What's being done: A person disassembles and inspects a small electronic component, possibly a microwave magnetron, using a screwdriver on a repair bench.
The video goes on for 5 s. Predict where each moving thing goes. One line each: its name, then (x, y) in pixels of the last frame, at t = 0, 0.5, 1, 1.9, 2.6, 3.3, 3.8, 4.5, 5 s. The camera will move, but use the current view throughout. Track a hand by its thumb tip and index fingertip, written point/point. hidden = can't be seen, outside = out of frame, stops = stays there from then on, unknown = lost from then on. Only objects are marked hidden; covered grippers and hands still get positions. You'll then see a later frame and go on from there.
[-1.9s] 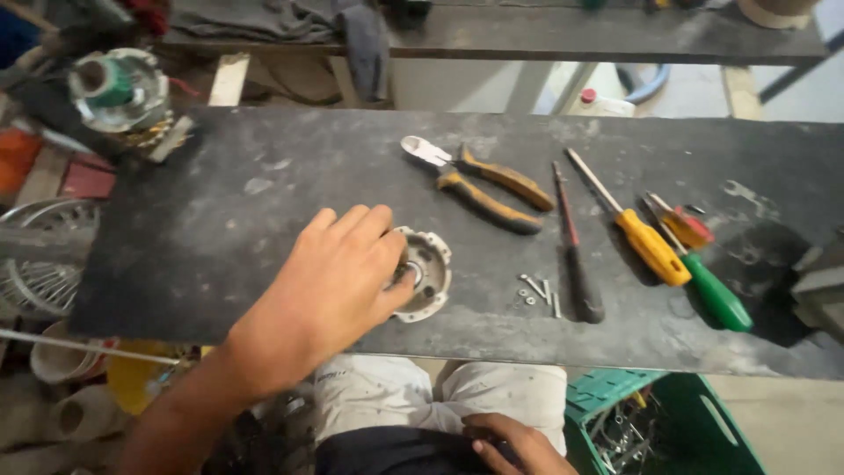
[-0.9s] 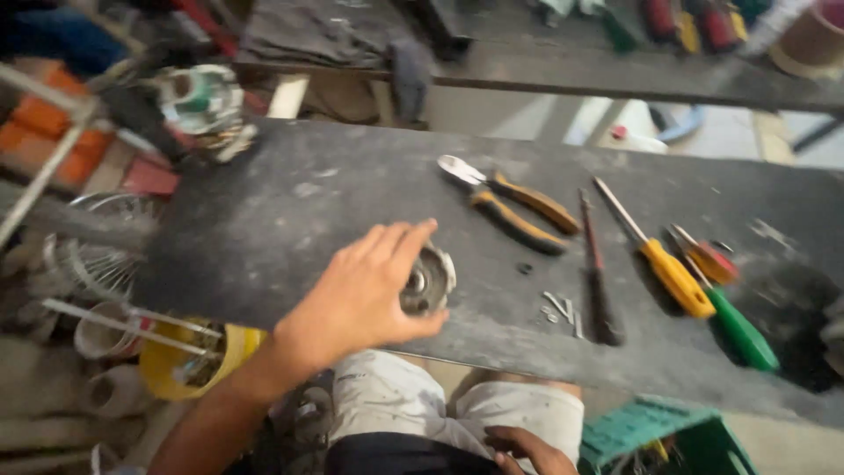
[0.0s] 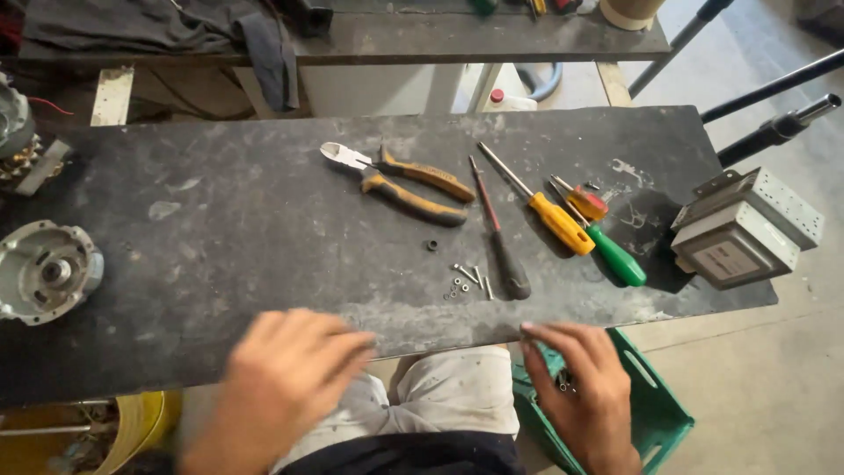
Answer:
silver bolt: (488, 288) (488, 288) (455, 347) (446, 351) (477, 386) (498, 346) (491, 341) (460, 354) (453, 356)
left hand: (373, 356)/(367, 342) (448, 302)/(443, 296) (423, 318)/(425, 316) (433, 359)/(432, 347) (474, 390)/(462, 358) (459, 302)/(455, 295) (479, 338)/(478, 339) (449, 354)/(448, 351) (445, 362)/(447, 353)
right hand: (526, 344)/(527, 326) (484, 304)/(496, 293) (465, 361)/(471, 356) (450, 364)/(470, 371) (475, 392)/(500, 389) (515, 352)/(503, 347) (494, 354)/(501, 350) (463, 367)/(484, 366) (454, 373)/(473, 371)

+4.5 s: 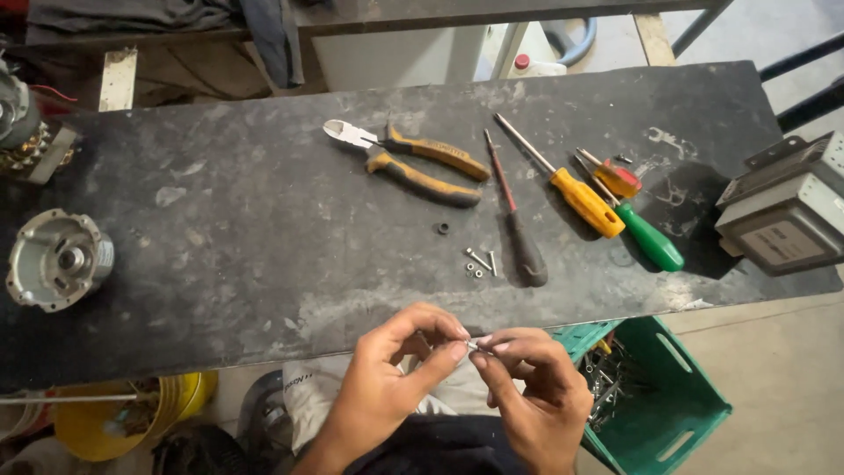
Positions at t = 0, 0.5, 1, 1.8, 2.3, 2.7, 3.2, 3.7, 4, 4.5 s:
silver bolt: (475, 346) (467, 348) (482, 331) (507, 329) (451, 372) (430, 388) (436, 389) (439, 381) (443, 381) (447, 375)
small silver nut: (470, 267) (470, 267) (470, 267) (448, 320) (431, 361) (426, 387) (429, 382) (431, 377) (435, 378) (443, 374)
left hand: (463, 346)/(462, 342) (459, 355)/(460, 346) (436, 282)/(434, 283) (460, 265)/(457, 266) (441, 361)/(436, 356) (432, 386)/(425, 382) (442, 404)/(429, 370) (422, 408)/(442, 346) (431, 408)/(434, 349) (412, 398)/(443, 364)
right hand: (479, 359)/(501, 358) (469, 365)/(489, 363) (488, 342)/(502, 347) (512, 341)/(520, 347) (463, 382)/(481, 385) (444, 396)/(459, 393) (446, 395)/(471, 400) (448, 394)/(474, 399) (451, 394)/(475, 401) (455, 389)/(480, 397)

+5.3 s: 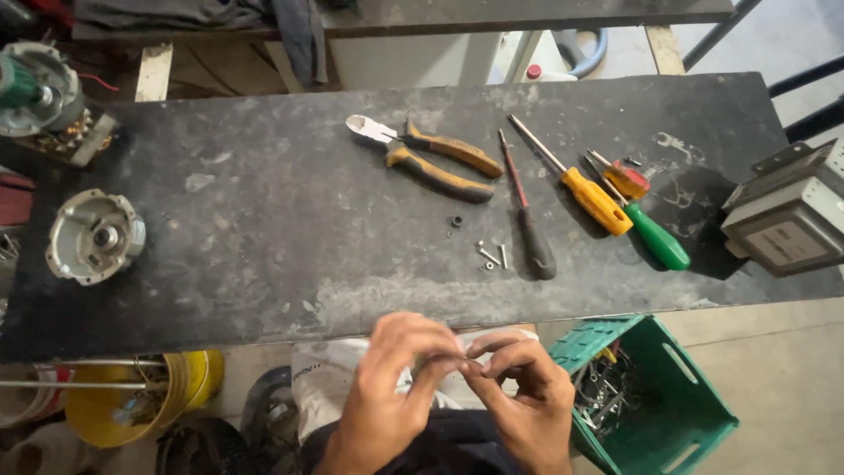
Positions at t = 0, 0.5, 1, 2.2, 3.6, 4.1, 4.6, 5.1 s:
silver bolt: (463, 360) (452, 348) (376, 242) (376, 232) stops
silver bolt: (489, 256) (489, 256) (489, 256) (499, 313) (468, 346) (511, 331) (522, 321) (465, 347)
small silver nut: (480, 244) (480, 244) (480, 244) (480, 244) (480, 244) (480, 244) (471, 289) (459, 346)
left hand: (461, 357)/(458, 357) (466, 356)/(460, 343) (395, 243)/(389, 216) (440, 325)/(444, 323) (459, 347)/(457, 349) (492, 321)/(495, 309) (486, 262)/(482, 256) (463, 358)/(455, 350)
right hand: (463, 367)/(491, 378) (465, 363)/(490, 373) (492, 265)/(497, 241) (502, 323)/(518, 301) (471, 356)/(474, 349) (515, 334)/(515, 320) (529, 332)/(525, 322) (475, 362)/(478, 352)

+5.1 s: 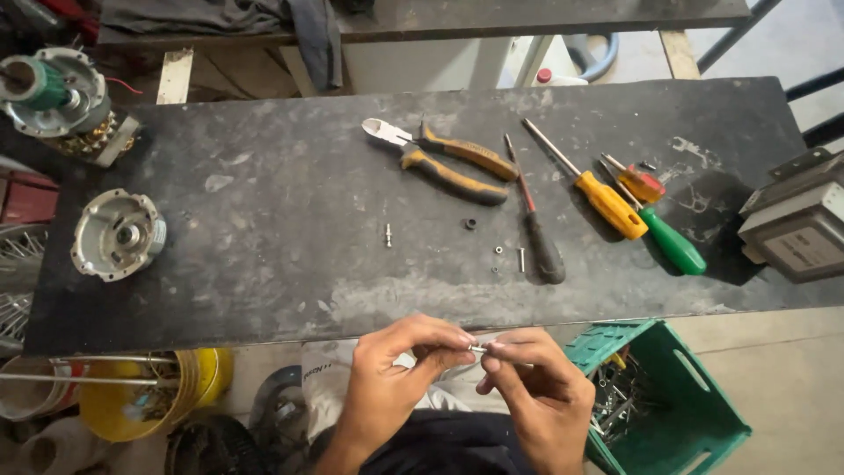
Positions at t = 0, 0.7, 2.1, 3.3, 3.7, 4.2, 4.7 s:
silver bolt: (477, 348) (469, 352) hidden (396, 241) stops
silver bolt: (521, 260) (521, 260) (521, 260) (525, 275) (503, 267) (509, 297) hidden
small silver nut: (471, 347) (463, 351) hidden (396, 241) stops
left hand: (475, 359)/(467, 350) (464, 354)/(453, 324) (379, 276)/(384, 257) (491, 276)/(494, 261) (469, 273)/(468, 264) (458, 275)/(459, 268) (461, 278)/(462, 270)
right hand: (487, 364)/(490, 354) (477, 365)/(483, 362) (493, 332)/(498, 310) (526, 288)/(530, 279) (509, 279)/(509, 264) (515, 306)/(521, 307) (516, 317)/(512, 310)

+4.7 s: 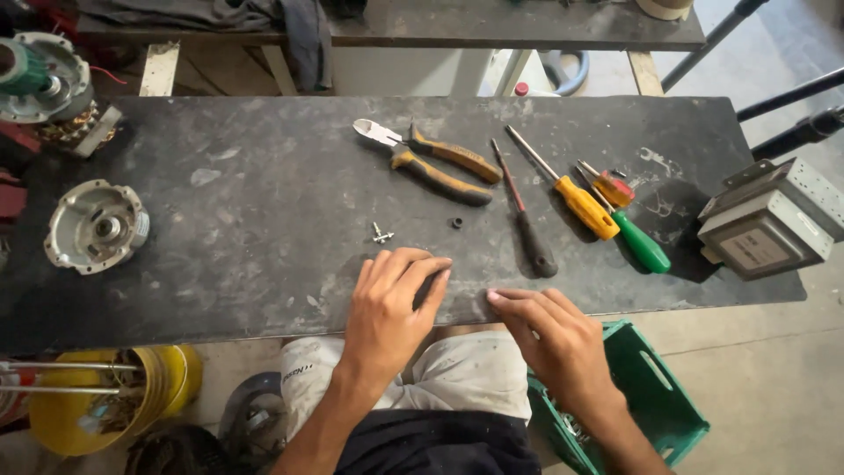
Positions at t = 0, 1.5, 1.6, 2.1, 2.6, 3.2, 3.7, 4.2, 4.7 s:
silver bolt: hidden hidden hidden (478, 324) (455, 343) (449, 353) (444, 368) (444, 387) (447, 383)
left hand: (446, 273)/(447, 266) (448, 275)/(449, 268) (449, 274)/(453, 270) (464, 346)/(460, 341) (444, 359)/(428, 364) (439, 357)/(421, 361) (439, 376)/(414, 373) (438, 389)/(420, 368) (451, 408)/(433, 368)
right hand: (497, 311)/(494, 304) (501, 319)/(487, 306) (499, 311)/(488, 309) (478, 333)/(495, 316) (453, 352)/(468, 336) (457, 358)/(469, 359) (451, 372)/(466, 369) (460, 371)/(443, 416) (460, 355)/(459, 406)

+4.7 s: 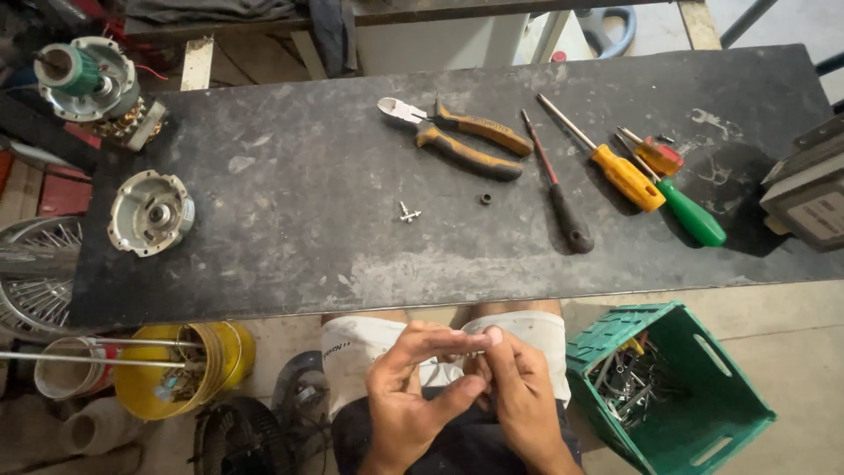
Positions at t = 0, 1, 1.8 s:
left hand: (482, 377)/(464, 339) (456, 346)/(447, 311) (457, 332)/(448, 301)
right hand: (493, 328)/(493, 379) (502, 332)/(472, 346) (510, 335)/(500, 379)

